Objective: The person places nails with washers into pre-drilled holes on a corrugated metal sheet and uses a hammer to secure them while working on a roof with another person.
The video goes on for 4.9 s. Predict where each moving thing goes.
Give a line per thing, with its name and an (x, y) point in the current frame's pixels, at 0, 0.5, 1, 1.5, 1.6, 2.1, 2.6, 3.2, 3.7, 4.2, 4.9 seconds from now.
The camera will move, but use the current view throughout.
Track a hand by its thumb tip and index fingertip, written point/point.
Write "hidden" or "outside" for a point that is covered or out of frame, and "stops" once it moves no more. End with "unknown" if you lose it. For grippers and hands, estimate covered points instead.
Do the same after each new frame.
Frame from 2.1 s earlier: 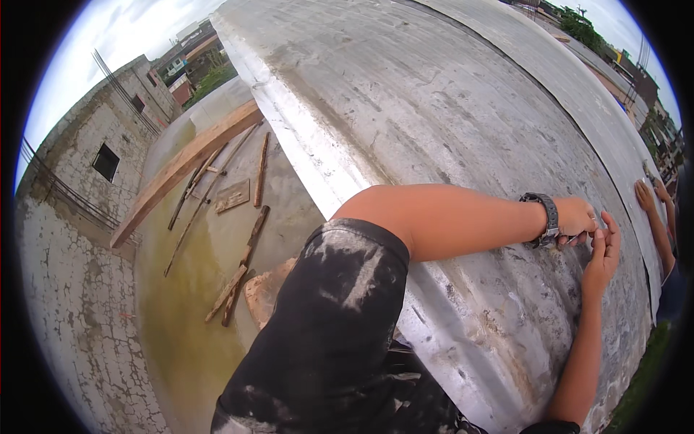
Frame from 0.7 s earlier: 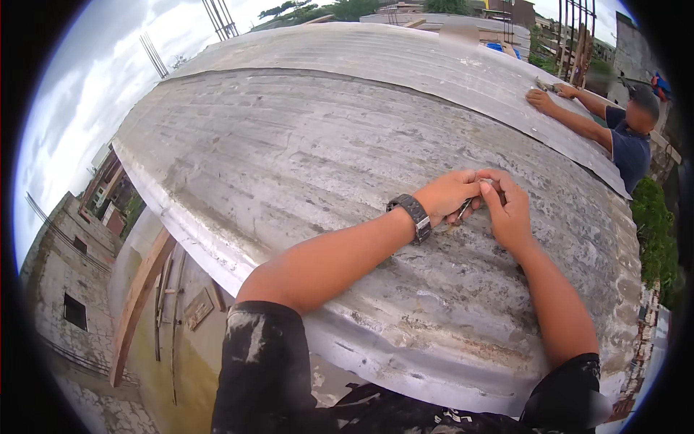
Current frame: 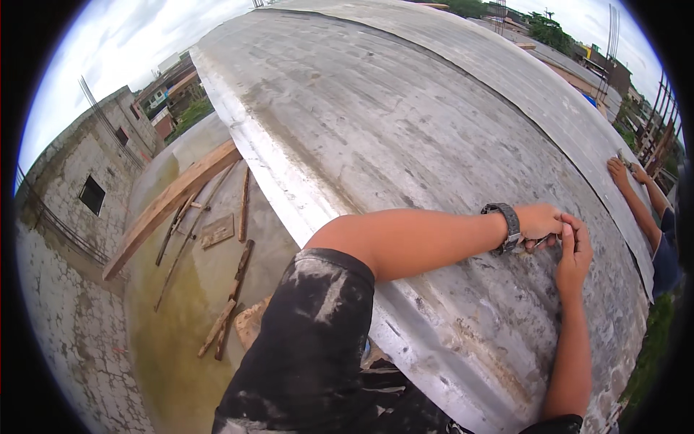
bunch of roofing nails: (540, 240) (535, 241) (529, 231) (534, 238) stops
left hand: (567, 227)/(560, 236) (564, 226)/(564, 233) (559, 218)/(561, 222) (564, 224)/(566, 228) (564, 224)/(564, 228) (563, 224)/(564, 228) (562, 225)/(560, 234) stops

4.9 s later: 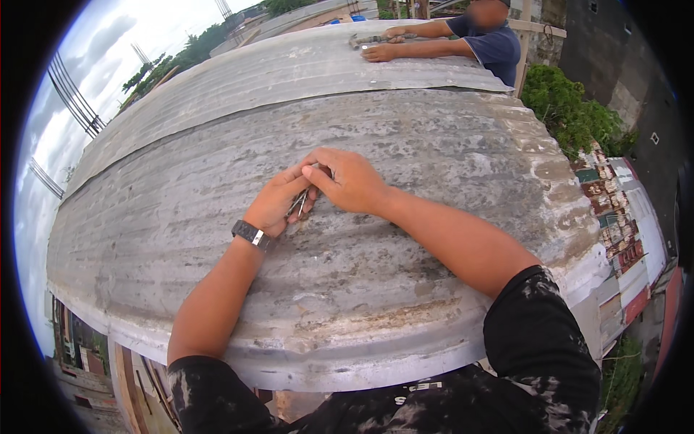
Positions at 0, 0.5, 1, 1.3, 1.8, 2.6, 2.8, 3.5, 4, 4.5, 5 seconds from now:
bunch of roofing nails: (300, 202) (306, 202) (308, 201) (306, 202) (307, 202) (316, 197) (318, 196) (336, 165) (340, 161) (326, 180) (324, 183)
left hand: (310, 166)/(320, 171) (317, 164)/(328, 172) (317, 163)/(329, 174) (316, 166)/(330, 169) (316, 169)/(329, 167) (323, 164)/(329, 174) (324, 166)/(332, 173) (346, 145)/(350, 152) (350, 145)/(355, 148) (343, 160)/(349, 166) (340, 163)/(345, 170)
right hand: (306, 171)/(306, 167) (315, 165)/(313, 163) (315, 163)/(313, 163) (312, 165)/(311, 164) (312, 168)/(311, 165) (318, 161)/(315, 161) (318, 161)/(317, 162) (326, 134)/(323, 137) (335, 126)/(334, 133) (324, 141)/(330, 151) (323, 143)/(329, 153)

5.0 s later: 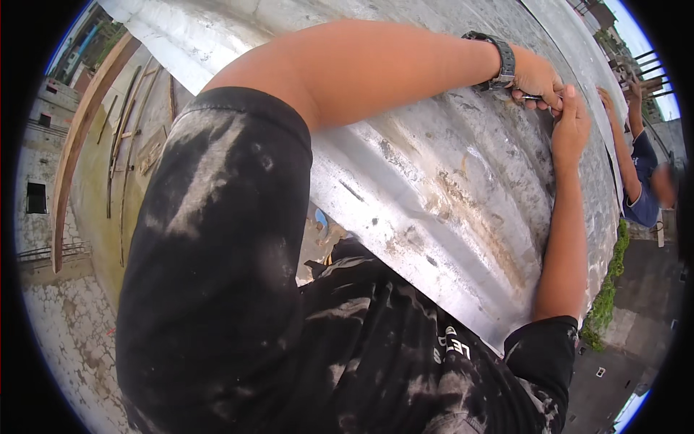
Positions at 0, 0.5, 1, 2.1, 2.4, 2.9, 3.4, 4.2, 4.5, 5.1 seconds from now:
bunch of roofing nails: (532, 98) (539, 101) (520, 97) (517, 95) (517, 96) (517, 94) (518, 94) (525, 101) (522, 99) (516, 101)
right hand: (568, 84)/(553, 89) (575, 89)/(557, 94) (561, 87)/(546, 96) (558, 85)/(543, 94) (558, 85)/(544, 93) (558, 85)/(544, 92) (570, 92)/(566, 91) (584, 109)/(588, 93) (606, 107)/(604, 102) (639, 149)/(640, 141)

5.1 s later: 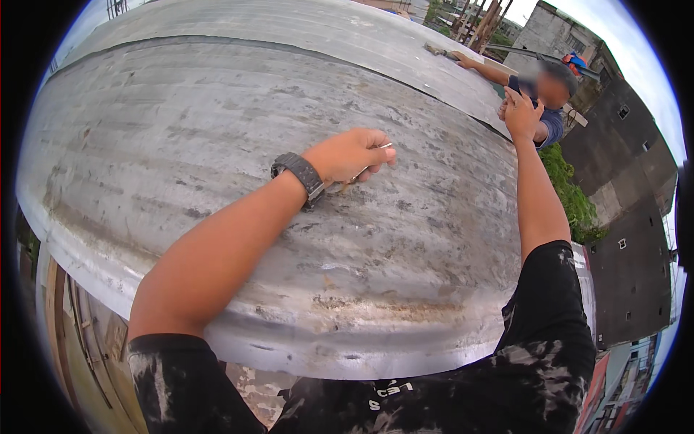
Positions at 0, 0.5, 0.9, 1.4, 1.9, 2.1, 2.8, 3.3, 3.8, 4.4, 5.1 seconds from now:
bunch of roofing nails: (360, 174) (360, 169) (356, 163) (370, 151) (334, 144) (349, 152) (370, 180) (387, 161) (390, 157) (374, 179) (339, 165)
left hand: (397, 149)/(390, 161) (392, 147)/(388, 153) (384, 146)/(384, 138) (389, 151)/(390, 143) (356, 115)/(359, 121) (368, 108)/(371, 127) (386, 120)/(395, 147) (388, 121)/(401, 151) (382, 118)/(391, 153) (387, 119)/(390, 153) (354, 99)/(355, 130)
right hand: (507, 95)/(504, 87) (390, 135)/(385, 112) (386, 143)/(389, 140) (414, 124)/(410, 132) (406, 129)/(401, 131) (378, 173)/(380, 150) (374, 191)/(375, 173) (390, 152)/(388, 154) (398, 146)/(390, 149) (372, 160)/(371, 170) (370, 174)/(384, 169)

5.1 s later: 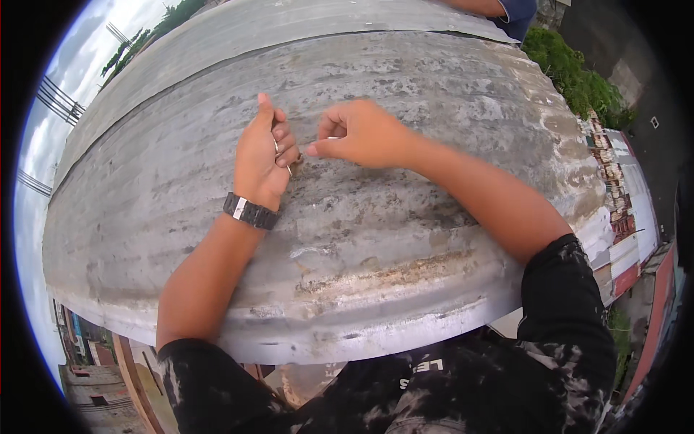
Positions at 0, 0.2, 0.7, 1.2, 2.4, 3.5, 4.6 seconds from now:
bunch of roofing nails: (281, 155) (285, 160) (283, 158) (287, 153) (285, 151) (297, 159) hidden
roofing nail with washer: (332, 138) (345, 138) (348, 128) (343, 128) (343, 162) (349, 87) (419, 16)
left hand: (261, 91)/(280, 116) (268, 91)/(285, 119) (275, 90)/(290, 123) (286, 92)/(298, 125) (287, 94)/(299, 126) (311, 106)/(321, 128) (328, 106)/(335, 136)
right hand: (312, 148)/(331, 134) (331, 149)/(344, 133) (344, 138)/(353, 128) (338, 139)/(357, 131) (336, 144)/(347, 133) (337, 100)/(328, 94) (419, 10)/(417, 10)

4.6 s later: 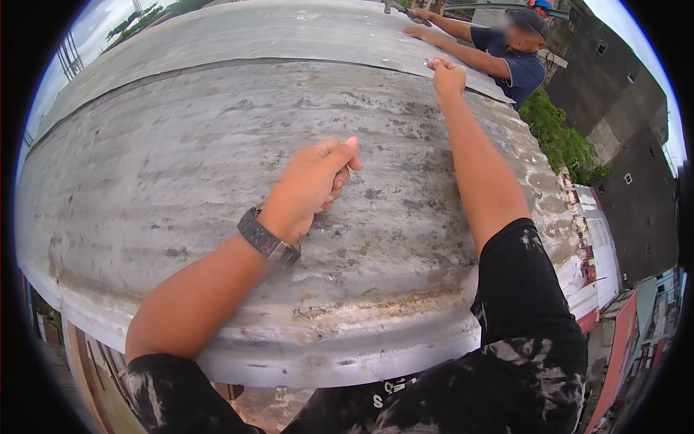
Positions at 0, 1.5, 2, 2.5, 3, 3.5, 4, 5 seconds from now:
bunch of roofing nails: hidden (319, 178) (343, 192) (365, 205) hidden hidden hidden hidden
roofing nail with washer: (430, 64) (407, 71) (412, 72) (413, 81) (490, 159) hidden hidden hidden
left hand: (353, 135)/(353, 166) (336, 137)/(334, 167) (358, 160)/(346, 190) (390, 204)/(361, 212) (398, 205)/(370, 208) (399, 202)/(368, 207) (411, 181)/(380, 190) (67, 316)/(87, 322)
right hand: (433, 58)/(430, 58) (427, 64)/(422, 75) (425, 62)/(421, 73) (432, 69)/(433, 87) (504, 135)/(501, 137) (514, 134)/(512, 134) (446, 128)/(451, 126) (417, 358)/(430, 328)

